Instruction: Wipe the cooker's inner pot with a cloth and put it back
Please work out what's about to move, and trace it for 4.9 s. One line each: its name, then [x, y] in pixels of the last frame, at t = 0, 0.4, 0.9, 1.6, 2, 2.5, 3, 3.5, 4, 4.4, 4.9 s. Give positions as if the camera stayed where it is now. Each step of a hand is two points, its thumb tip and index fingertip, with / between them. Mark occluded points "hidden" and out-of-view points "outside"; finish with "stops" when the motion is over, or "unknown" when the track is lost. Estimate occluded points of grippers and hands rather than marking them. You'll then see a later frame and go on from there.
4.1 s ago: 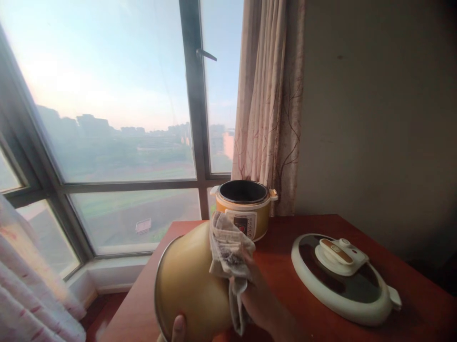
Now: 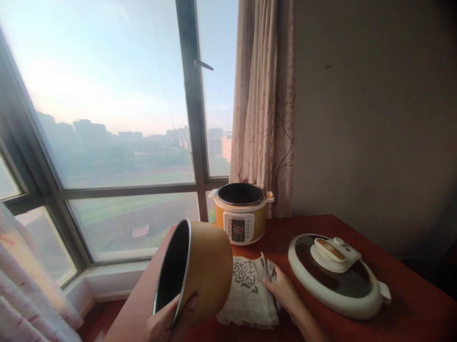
gold inner pot with dark interior: hidden hidden [233, 290] [236, 286] [238, 284] [249, 285] [244, 266] [241, 175] [240, 183] [240, 192] [240, 196]
grey patterned cloth: [246, 290] [249, 305] hidden hidden hidden hidden hidden [241, 284] stops
right hand: [264, 279]/[264, 264] [266, 298]/[265, 272] [282, 278]/[279, 269] [282, 269]/[274, 262] [280, 266]/[275, 259] [291, 266]/[284, 257] [283, 236]/[279, 226] [270, 161]/[270, 155] [261, 171]/[264, 170] [258, 187]/[261, 184] [259, 194]/[262, 192]

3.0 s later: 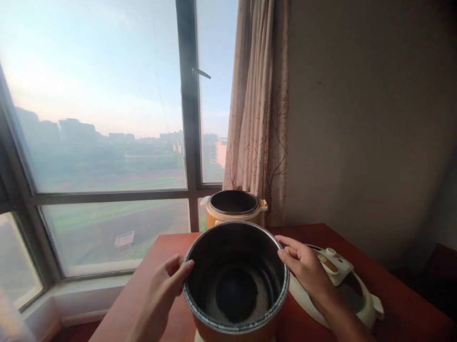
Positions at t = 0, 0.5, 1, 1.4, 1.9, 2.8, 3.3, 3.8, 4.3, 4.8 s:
gold inner pot with dark interior: [236, 281] [236, 182] [235, 190] [234, 199] [234, 203] [235, 219] stops
yellow and white cooker body: [233, 210] [233, 210] [233, 210] [233, 210] [233, 210] [234, 257] stops
left hand: [199, 255]/[184, 276] [209, 172]/[207, 177] [212, 181]/[210, 187] [211, 198]/[213, 194] [211, 203]/[212, 202] [209, 211]/[208, 208] [207, 213]/[207, 208] [188, 239]/[189, 234] [203, 267]/[200, 254] [206, 271]/[201, 256]
right hand: [278, 248]/[273, 237] [265, 169]/[265, 163] [255, 178]/[259, 177] [253, 194]/[256, 191] [253, 202]/[256, 200] [264, 215]/[261, 218] [262, 215]/[262, 214] [301, 229]/[299, 226] [315, 257]/[316, 253] [314, 260]/[321, 255]

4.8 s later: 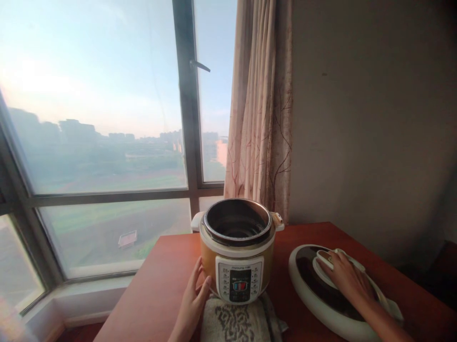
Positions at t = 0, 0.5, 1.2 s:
white and brown cooker lid: [341, 289] [340, 251] [234, 214]
right hand: [321, 260]/[328, 255] [335, 217]/[337, 215] [226, 192]/[234, 186]

